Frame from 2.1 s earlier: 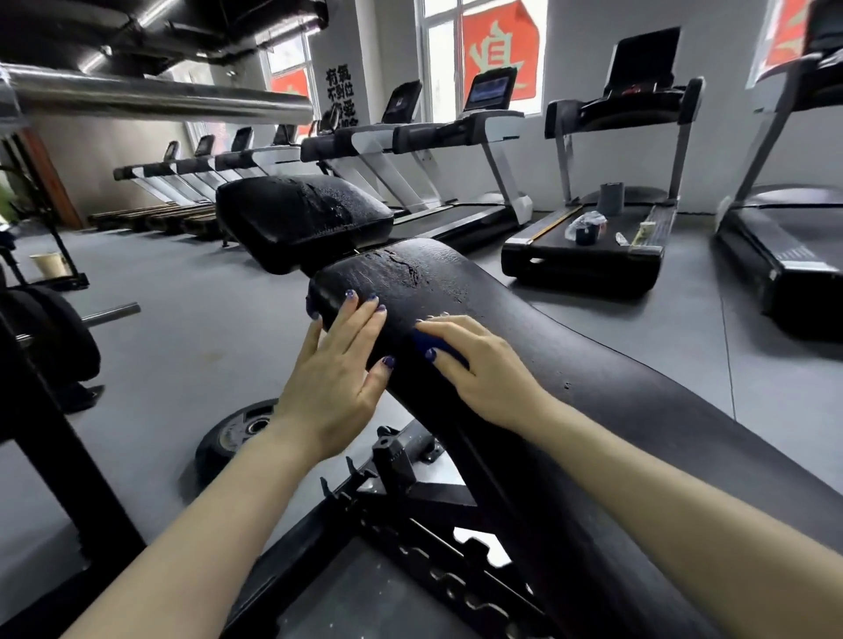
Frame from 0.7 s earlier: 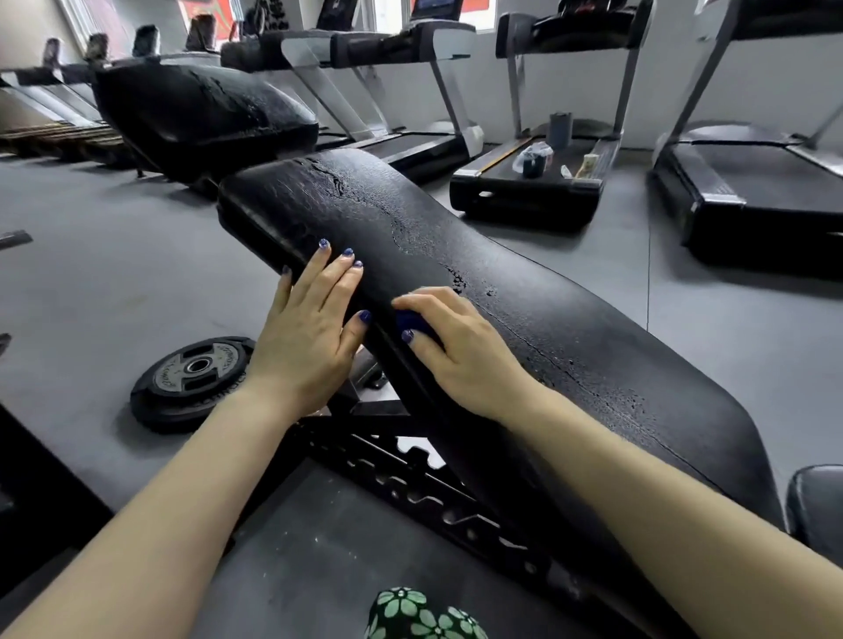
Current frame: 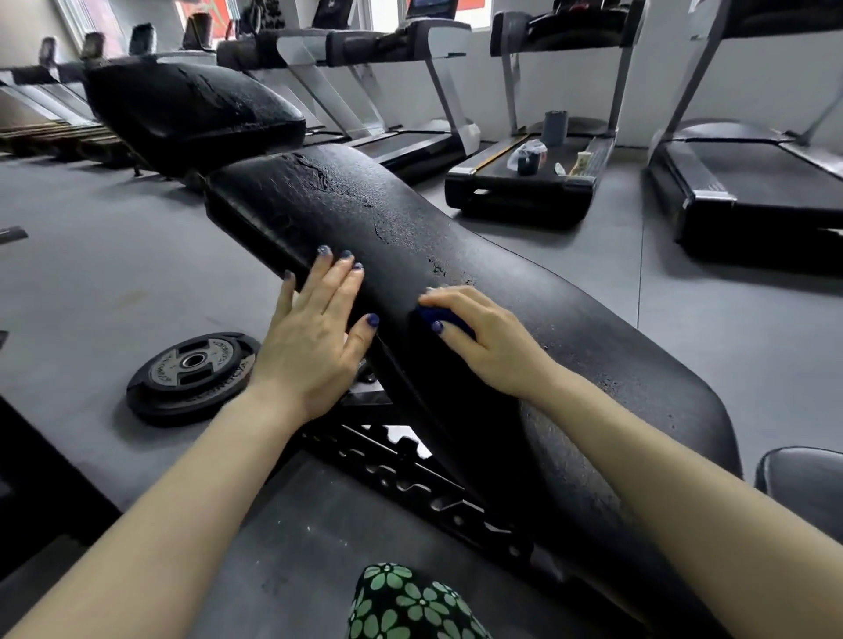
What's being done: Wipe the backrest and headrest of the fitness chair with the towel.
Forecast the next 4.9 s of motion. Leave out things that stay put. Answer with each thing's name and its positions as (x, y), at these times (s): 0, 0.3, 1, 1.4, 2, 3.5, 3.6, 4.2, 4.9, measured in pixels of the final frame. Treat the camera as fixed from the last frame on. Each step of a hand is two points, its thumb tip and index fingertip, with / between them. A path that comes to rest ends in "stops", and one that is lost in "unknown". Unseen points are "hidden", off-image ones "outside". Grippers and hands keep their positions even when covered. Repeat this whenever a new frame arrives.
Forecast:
blue towel: (443, 319) (464, 340) (509, 467) (490, 417) (524, 361) (578, 421) (575, 424) (590, 501) (537, 411)
left hand: (371, 312)/(354, 261) (394, 341)/(390, 294) (395, 344)/(390, 293) (393, 344)/(390, 295) (430, 386)/(432, 342) (497, 463)/(470, 397) (530, 492)/(497, 422) (553, 514)/(504, 431) (551, 511)/(506, 430)
right hand: (439, 326)/(421, 302) (456, 349)/(450, 320) (507, 482)/(483, 440) (487, 427)/(467, 395) (517, 362)/(506, 341) (584, 426)/(560, 399) (578, 431)/(559, 402) (598, 521)/(565, 471) (552, 423)/(526, 397)

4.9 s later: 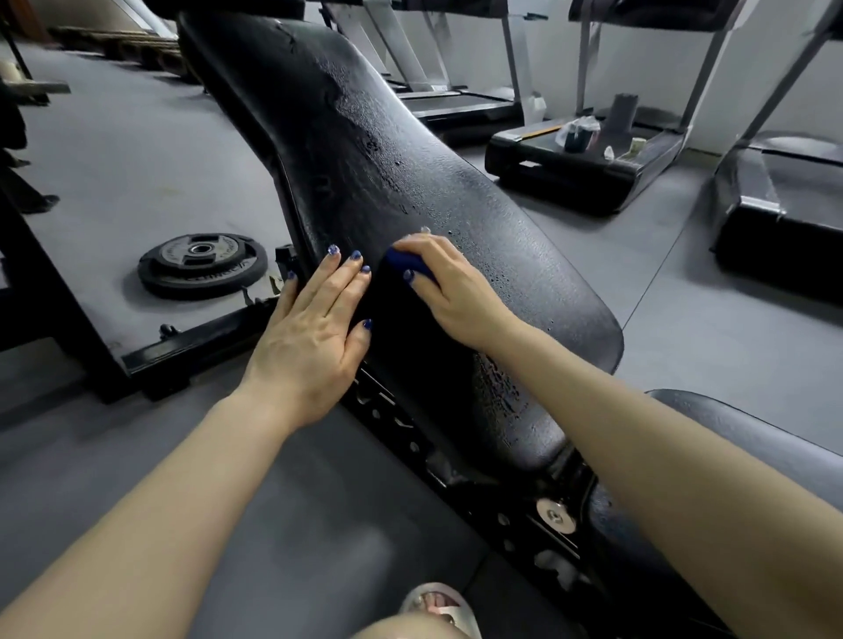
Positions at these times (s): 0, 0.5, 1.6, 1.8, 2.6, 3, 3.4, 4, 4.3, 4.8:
blue towel: (407, 265) (464, 339) (526, 418) (523, 409) (565, 494) (687, 574) (655, 498) outside (715, 553) outside
left hand: (367, 317)/(364, 263) (394, 343)/(387, 282) (429, 377)/(421, 315) (452, 396)/(447, 337) (473, 438)/(482, 378) (476, 440)/(480, 379) (501, 470)/(490, 396) outside/(639, 525) outside/(641, 526) (679, 632)/(629, 525)
right hand: (414, 275)/(404, 253) (460, 347)/(458, 313) (531, 434)/(514, 393) (520, 425)/(514, 383) (562, 500)/(553, 488) (697, 582)/(656, 536) (668, 501)/(632, 473) outside (711, 558)/(671, 521) outside

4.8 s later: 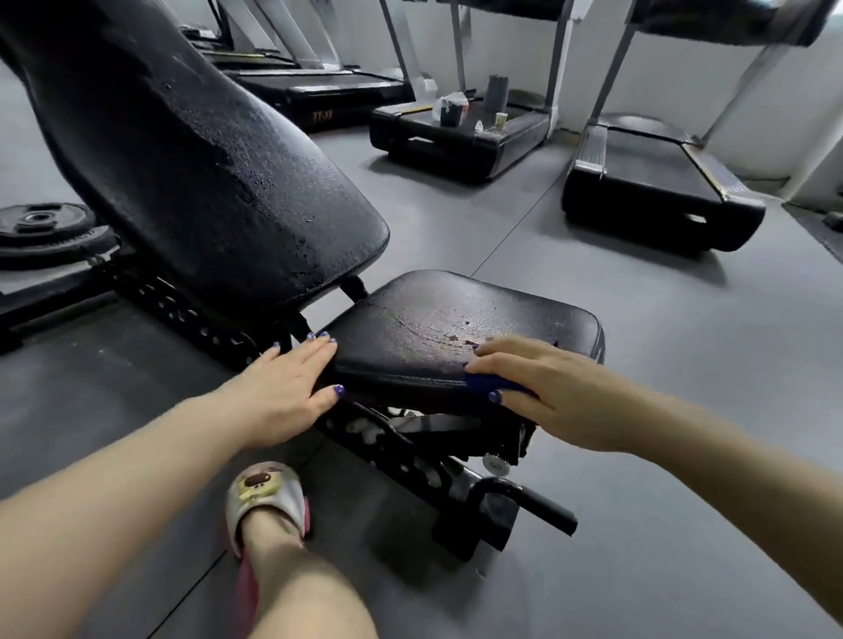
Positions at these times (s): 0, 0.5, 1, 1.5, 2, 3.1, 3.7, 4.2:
blue towel: (491, 383) (455, 354) (431, 348) (464, 386) (438, 352) (503, 351) (594, 414) (613, 381)
left hand: (344, 385)/(334, 336) (369, 385)/(374, 343) (363, 392)/(371, 350) (361, 391)/(368, 344) (363, 391)/(366, 351) (412, 377)/(410, 343) (560, 321)/(540, 293) (575, 334)/(546, 297)
right hand: (489, 385)/(458, 364) (453, 349)/(435, 343) (437, 347)/(412, 334) (462, 396)/(441, 370) (437, 346)/(418, 338) (500, 343)/(482, 343) (583, 419)/(594, 397) (602, 379)/(610, 369)

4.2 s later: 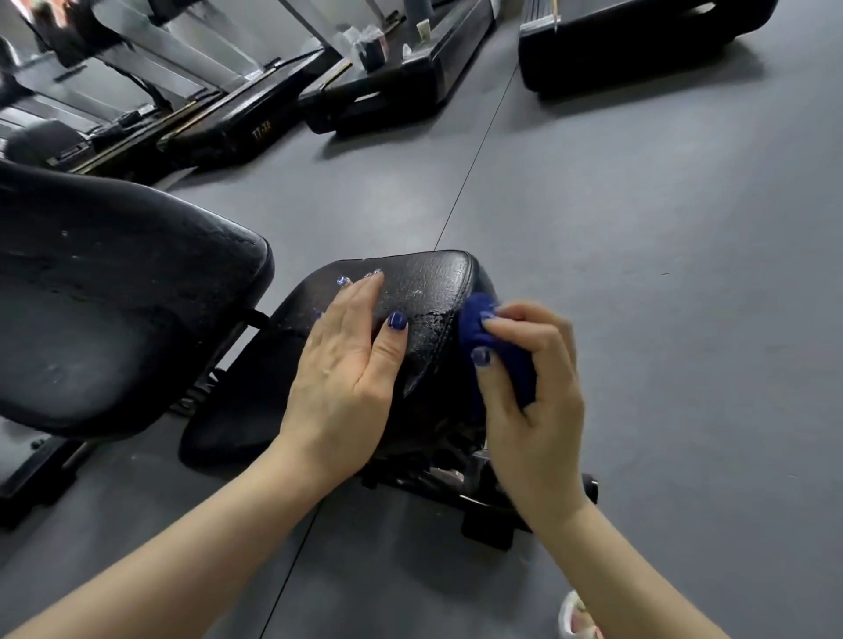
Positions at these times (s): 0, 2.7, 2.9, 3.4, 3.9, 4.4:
blue towel: (495, 345) hidden (447, 251) (507, 251) (453, 244) (401, 251)
left hand: (394, 317)/(381, 265) (360, 281)/(278, 301) (403, 269)/(321, 302) (376, 251)/(343, 286) (388, 244)/(324, 275) (376, 259)/(315, 276)

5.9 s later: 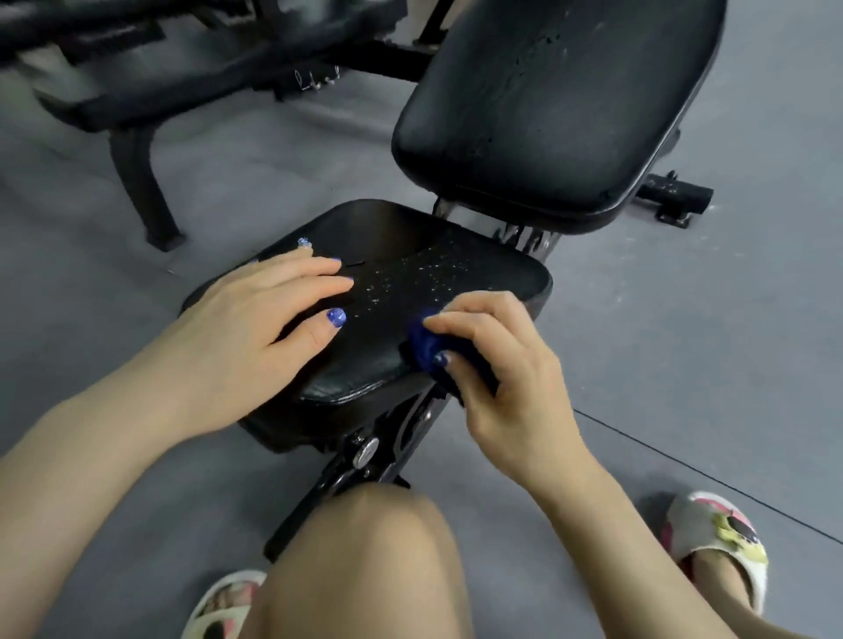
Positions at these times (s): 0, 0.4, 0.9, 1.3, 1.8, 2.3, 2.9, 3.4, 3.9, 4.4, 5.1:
blue towel: (441, 350) (509, 316) (517, 310) (543, 313) (558, 302) (556, 280) (502, 207) (611, 199) (633, 206) (662, 162) (607, 195)
left hand: (336, 307)/(349, 264) (376, 315)/(374, 295) (431, 302)/(420, 285) (474, 288)/(449, 271) (474, 289)/(450, 275) (473, 287)/(456, 267) (499, 261)/(476, 254) (498, 266)/(481, 239) (584, 221)/(571, 169) (576, 230)/(563, 176) (590, 223)/(564, 172)
right hand: (449, 345)/(431, 318) (512, 305)/(492, 293) (517, 320)/(515, 293) (545, 317)/(550, 293) (561, 288)/(559, 269) (573, 274)/(543, 259) (508, 217)/(501, 214) (631, 218)/(605, 221) (619, 218)/(630, 191) (665, 157)/(670, 138) (606, 204)/(601, 195)

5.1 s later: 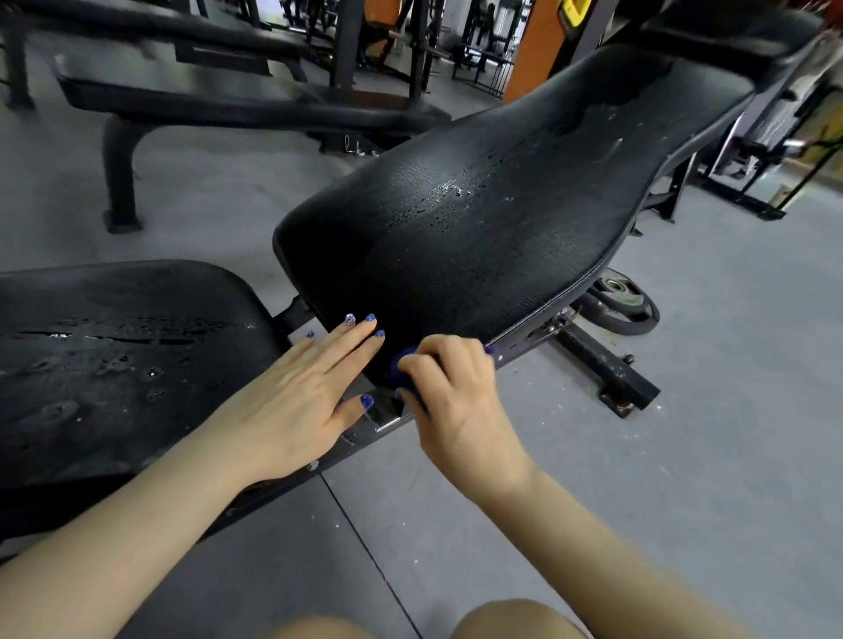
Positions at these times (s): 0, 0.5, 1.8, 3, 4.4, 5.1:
blue towel: (415, 369) (471, 351) (593, 300) (551, 289) (625, 261) (596, 260)
left hand: (368, 395)/(379, 324) (367, 390)/(378, 323) (495, 294)/(498, 257) (492, 295)/(491, 259) (566, 243)/(557, 212) (561, 243)/(553, 213)
right hand: (409, 378)/(409, 366) (469, 344)/(466, 327) (591, 295)/(612, 284) (555, 295)/(554, 284) (626, 253)/(636, 240) (603, 256)/(598, 244)

